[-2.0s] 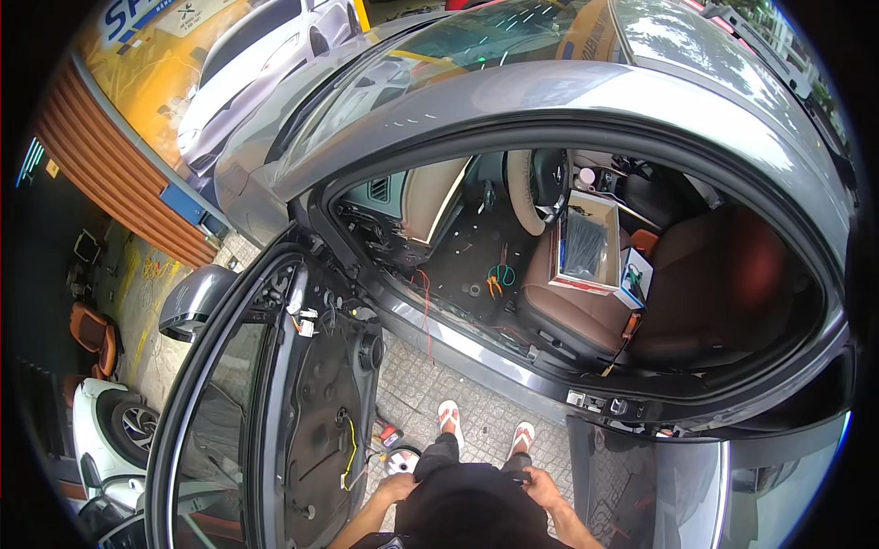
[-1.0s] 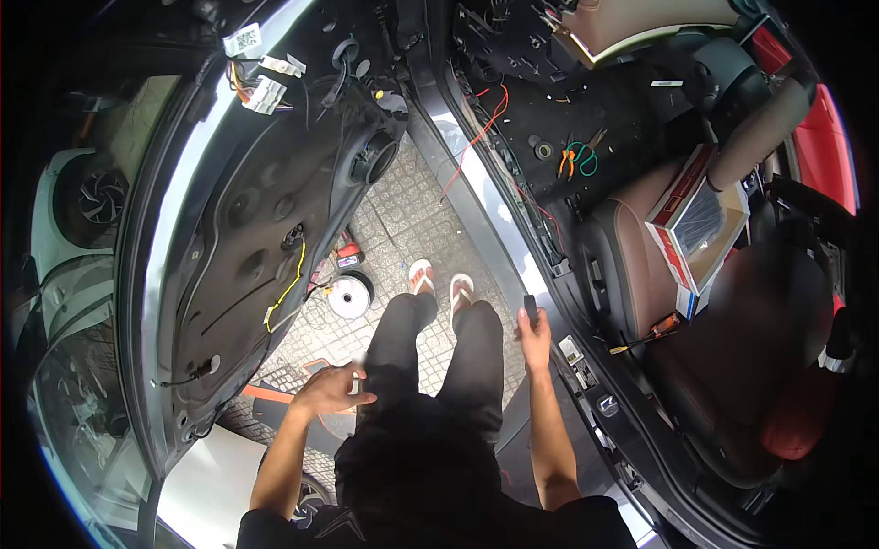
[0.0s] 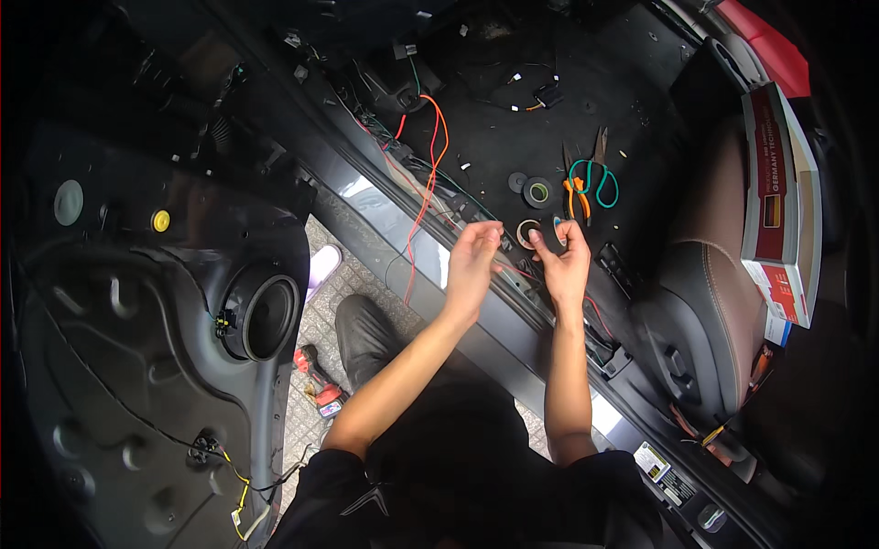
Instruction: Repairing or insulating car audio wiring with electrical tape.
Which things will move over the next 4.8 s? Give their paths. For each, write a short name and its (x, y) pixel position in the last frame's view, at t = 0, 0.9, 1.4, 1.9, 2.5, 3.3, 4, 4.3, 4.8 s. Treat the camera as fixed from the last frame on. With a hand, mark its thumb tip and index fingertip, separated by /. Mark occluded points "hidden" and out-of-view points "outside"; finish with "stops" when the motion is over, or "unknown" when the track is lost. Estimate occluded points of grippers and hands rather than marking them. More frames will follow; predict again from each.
thin, nearly used-up black tape roll: (529, 235) (529, 235) (529, 235) (529, 235) (568, 225) (451, 381) (429, 381) (430, 393) (413, 397)
pair of orange and red wires: (427, 199) (427, 199) (427, 199) (427, 199) (406, 243) (348, 344) (340, 358) (357, 349) (353, 329)
left hand: (504, 238)/(503, 233) (412, 531)/(424, 492) (435, 425)/(438, 409) (399, 336)/(395, 323) (417, 321)/(421, 319) (385, 399)/(388, 365) (385, 394)/(393, 391) (371, 391)/(389, 379) (400, 412)/(391, 387)
right hand: (533, 234)/(552, 241) (351, 295)/(349, 282) (375, 442)/(366, 433) (330, 420)/(323, 416) (567, 242)/(571, 241) (453, 363)/(448, 356) (420, 371)/(411, 368) (431, 399)/(416, 381) (416, 401)/(408, 385)

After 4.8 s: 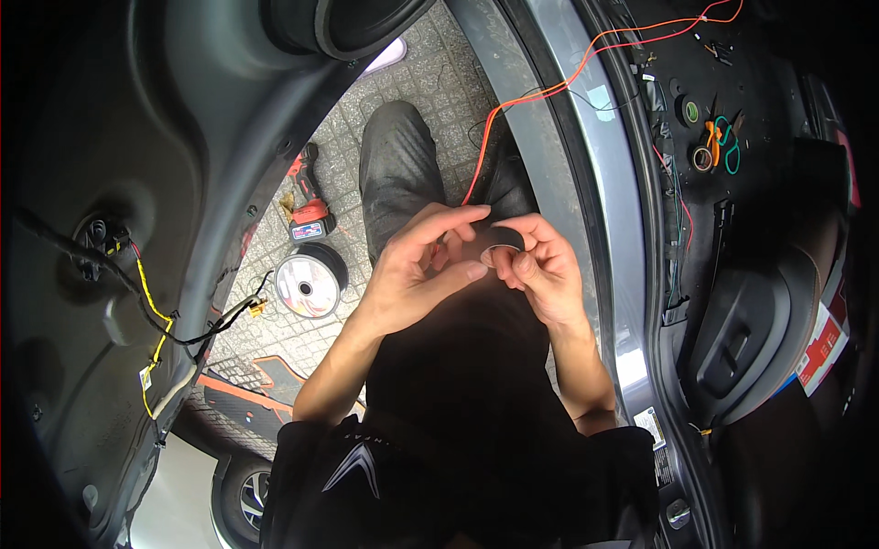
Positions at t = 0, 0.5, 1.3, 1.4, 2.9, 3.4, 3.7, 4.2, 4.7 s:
thin, nearly used-up black tape roll: (501, 248) (517, 246) (537, 240) (538, 240) (550, 263) (527, 250) (516, 238) (473, 237) (474, 240)
pair of orange and red wires: (570, 82) (594, 87) (638, 85) (640, 84) (642, 82) (626, 86) (600, 78) (584, 109) (590, 117)
left hand: (472, 264)/(478, 220) (486, 257)/(491, 227) (496, 239)/(502, 231) (496, 240)/(500, 232) (499, 259)/(520, 230) (504, 232)/(500, 224) (466, 222)/(467, 197) (445, 236)/(440, 218) (440, 232)/(456, 220)
right hand: (523, 255)/(498, 227) (519, 274)/(521, 241) (518, 262)/(531, 246) (518, 263)/(532, 246) (582, 264)/(546, 267) (502, 268)/(526, 245) (525, 253)/(530, 238) (497, 240)/(499, 236) (487, 244)/(490, 226)

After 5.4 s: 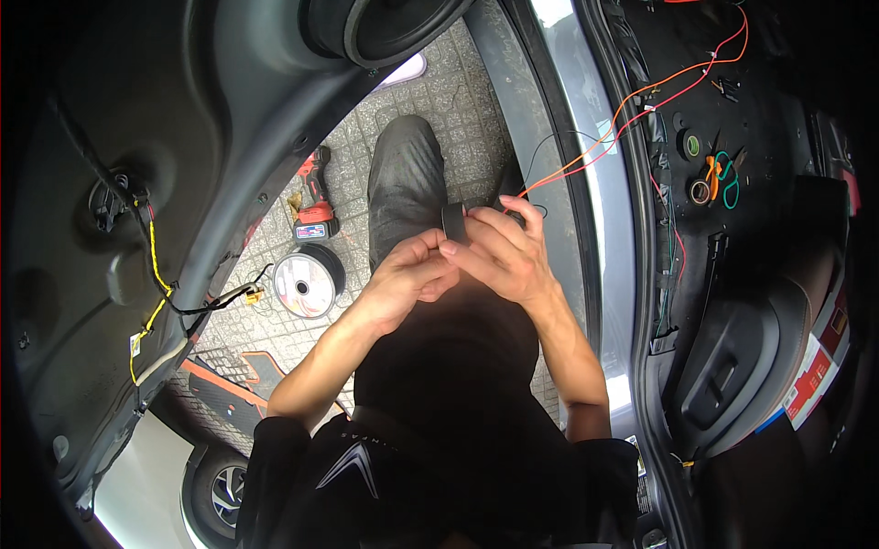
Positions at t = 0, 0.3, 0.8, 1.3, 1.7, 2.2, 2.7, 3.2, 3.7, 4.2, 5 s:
thin, nearly used-up black tape roll: (456, 222) (474, 222) (484, 217) (481, 216) (521, 261) (483, 215) (519, 263) (501, 217) (507, 218) (498, 202) (541, 175)
pair of orange and red wires: (604, 144) (590, 122) (611, 136) (595, 116) (607, 143) (606, 139) (595, 139) (620, 160) (608, 145) (635, 128) (646, 105)
left hand: (452, 254)/(454, 254) (449, 262)/(450, 262) (459, 269)/(459, 296) (468, 270)/(465, 280) (458, 265)/(449, 273) (474, 268)/(476, 281) (466, 265)/(456, 276) (473, 270)/(478, 280) (479, 264)/(489, 260) (466, 236)/(477, 232) (508, 216)/(507, 204)
right hand: (468, 248)/(450, 236) (497, 230)/(489, 207) (473, 251)/(484, 244) (483, 254)/(467, 214) (493, 267)/(511, 254) (482, 244)/(479, 234) (528, 270)/(535, 239) (484, 249)/(486, 235) (489, 238)/(493, 240) (516, 258)/(522, 223) (528, 207)/(554, 139)

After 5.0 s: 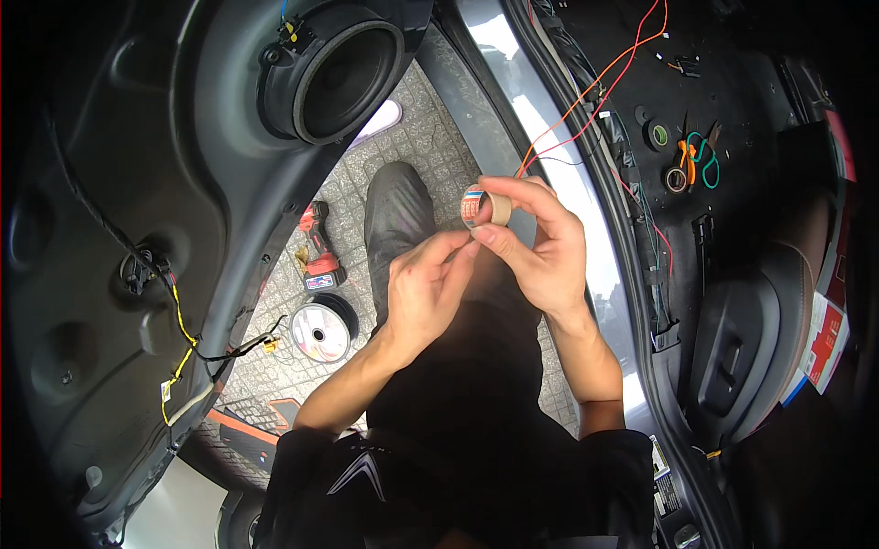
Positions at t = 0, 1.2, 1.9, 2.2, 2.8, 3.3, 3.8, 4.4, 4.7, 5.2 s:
thin, nearly used-up black tape roll: (485, 207) (501, 208) (499, 306) (492, 186) (492, 186) hidden hidden hidden hidden hidden
thicker black cloth tape roll: (674, 178) (674, 178) (674, 178) (674, 178) (674, 178) (674, 178) (674, 178) (674, 179) (674, 179) (561, 284)
pair of orange and red wires: (580, 113) (580, 115) (551, 120) (561, 119) (624, 108) (624, 110) (613, 120) (567, 99) (576, 114) (625, 160)
left hand: (469, 248)/(467, 237) (477, 256)/(481, 259) (435, 229)/(429, 225) (438, 231)/(435, 223) (426, 230)/(432, 210) (427, 243)/(448, 238) (447, 242)/(442, 234) (455, 225)/(446, 237) (456, 241)/(454, 208) (527, 299)/(545, 256)
right hand: (477, 238)/(491, 172) (497, 246)/(491, 236) (486, 320)/(490, 290) (478, 242)/(506, 215) (475, 214)/(471, 204) (475, 242)/(476, 232) (478, 230)/(475, 238) (676, 169)/(679, 156) (668, 191)/(673, 185) (585, 310)/(569, 293)

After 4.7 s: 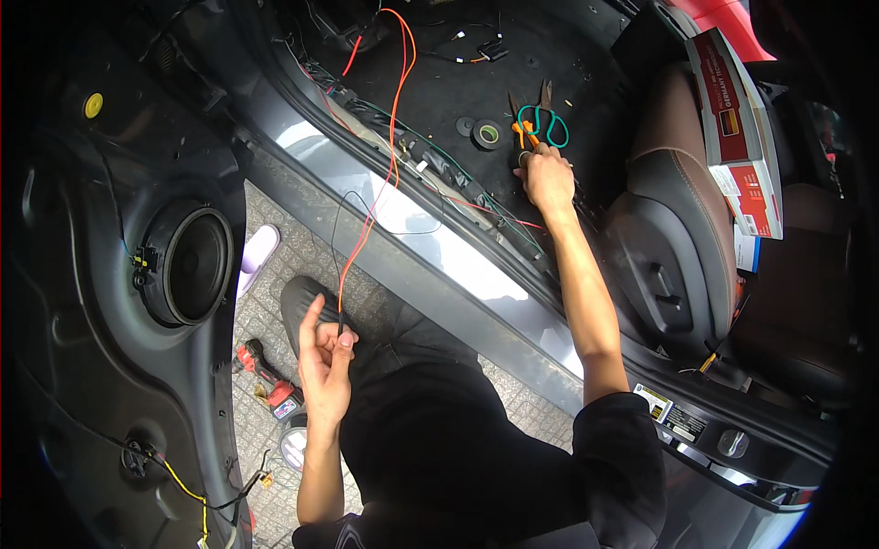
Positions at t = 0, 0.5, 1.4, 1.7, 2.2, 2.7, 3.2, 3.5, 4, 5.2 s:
thicker black cloth tape roll: (526, 159) (432, 333) (427, 337) (416, 331) (439, 336) (410, 327) (422, 319) (422, 317) (358, 302) (333, 317)
pair of orange and red wires: (390, 172) (426, 199) (442, 229) (427, 222) (411, 212) (413, 207) (414, 209) (413, 204) (417, 196) (383, 202)
left hand: (345, 334)/(332, 308) (413, 356)/(404, 318) (418, 355)/(403, 329) (403, 336)/(393, 330) (397, 351)/(397, 309) (395, 327)/(386, 317) (374, 336)/(364, 319) (372, 336)/(373, 319) (375, 336)/(375, 338) (365, 366)/(378, 377)
right hand: (525, 174)/(527, 166) (464, 340)/(449, 331) (439, 362)/(438, 323) (418, 364)/(431, 328) (449, 321)/(434, 311) (409, 346)/(421, 320) (420, 319)/(415, 306) (416, 318)/(413, 305) (393, 318)/(375, 301) (361, 338)/(344, 334)

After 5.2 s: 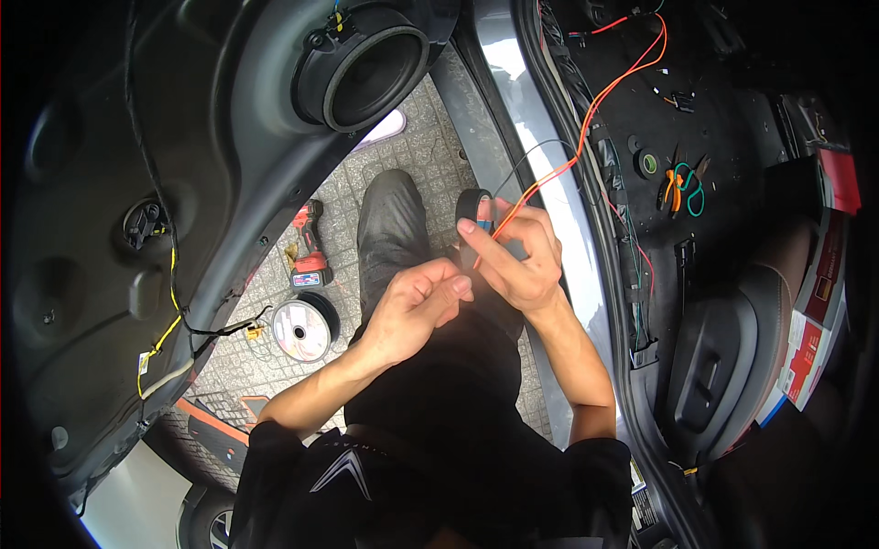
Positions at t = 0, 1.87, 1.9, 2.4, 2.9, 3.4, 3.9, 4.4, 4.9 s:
thicker black cloth tape roll: (475, 214) (498, 195) (501, 189) (496, 186) (523, 215) (505, 183) (550, 242) (522, 133) (588, 200)
pair of orange and red wires: (577, 154) (585, 121) (589, 120) (591, 106) (576, 120) (576, 117) (580, 123) (619, 89) (590, 89)
left hand: (462, 280)/(463, 299) (475, 251)/(474, 266) (478, 249)/(479, 267) (465, 242)/(468, 251) (467, 258)/(459, 266) (497, 246)/(503, 258) (487, 248)/(478, 258) (492, 203)/(503, 215) (468, 183)/(468, 191)
right hand: (472, 253)/(469, 237) (490, 241)/(505, 227) (488, 239)/(495, 218) (494, 236)/(475, 201) (508, 241)/(533, 235) (497, 232)/(488, 213) (552, 248)/(572, 238) (506, 187)/(504, 152) (597, 195)/(584, 169)

